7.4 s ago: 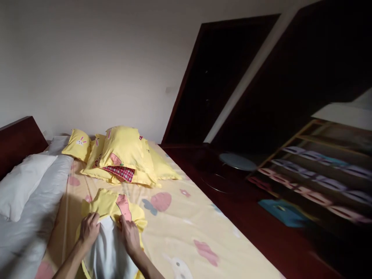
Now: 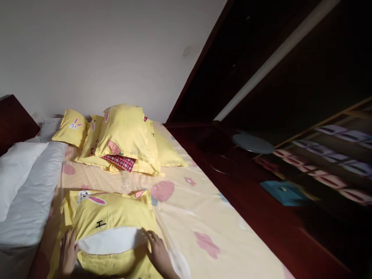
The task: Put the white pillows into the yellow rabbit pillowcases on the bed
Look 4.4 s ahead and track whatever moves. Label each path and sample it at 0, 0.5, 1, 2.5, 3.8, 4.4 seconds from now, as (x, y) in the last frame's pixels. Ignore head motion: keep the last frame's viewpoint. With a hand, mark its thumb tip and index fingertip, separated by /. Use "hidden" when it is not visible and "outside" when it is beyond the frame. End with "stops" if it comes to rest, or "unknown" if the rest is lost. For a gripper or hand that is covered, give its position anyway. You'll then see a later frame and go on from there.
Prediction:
yellow rabbit pillowcase: (109, 232) (108, 237) (110, 243) (107, 235) (119, 226) (118, 227)
white pillow: (110, 241) (111, 236) (111, 231) (108, 241) (116, 234) (120, 237)
left hand: (74, 244)/(78, 233) (79, 253)/(82, 258) unknown
right hand: (147, 248)/(139, 233) (145, 258)/(138, 249) (143, 249)/(141, 254) (140, 226)/(133, 220) (121, 234)/(120, 228) (127, 233)/(126, 236)

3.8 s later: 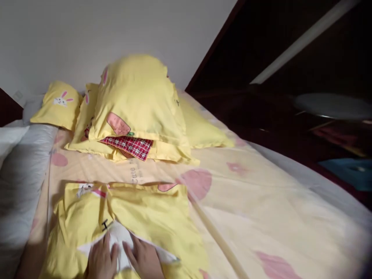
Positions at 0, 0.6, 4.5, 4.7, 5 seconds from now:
yellow rabbit pillowcase: (125, 232) (124, 241) (114, 270) (113, 274) (114, 275)
white pillow: (121, 246) (127, 258) outside outside (117, 257)
left hand: (110, 243)/(107, 228) (113, 255)/(113, 237) outside outside (85, 261)/(91, 259)
right hand: (128, 247)/(126, 236) (138, 254)/(136, 255) outside outside (147, 266)/(143, 262)

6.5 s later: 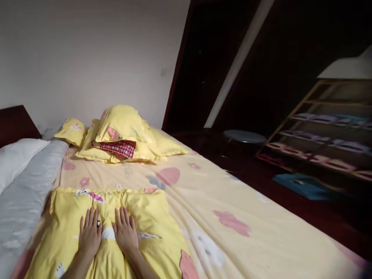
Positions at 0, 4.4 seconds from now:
yellow rabbit pillowcase: (110, 235) (107, 266)
white pillow: (109, 232) (114, 250)
left hand: (99, 218)/(98, 206) (44, 261)/(44, 256)
right hand: (115, 217)/(116, 207) (178, 268)/(170, 254)

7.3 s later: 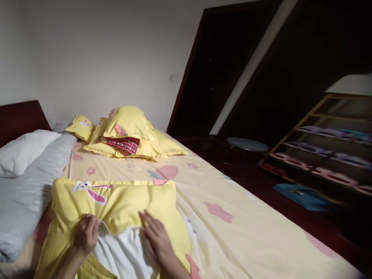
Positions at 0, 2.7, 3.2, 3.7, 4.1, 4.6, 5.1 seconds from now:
yellow rabbit pillowcase: (116, 226) (113, 225) (112, 214) (119, 233) (117, 232) (117, 228) (116, 226)
white pillow: (122, 252) (116, 215) (115, 191) (120, 220) (121, 221) (122, 218) (119, 219)
right hand: (144, 232)/(137, 228) (172, 242)/(176, 250) (156, 220)/(154, 216) (192, 252)/(193, 250) (147, 233)/(146, 229) (155, 226)/(150, 219) (113, 236)/(111, 224)

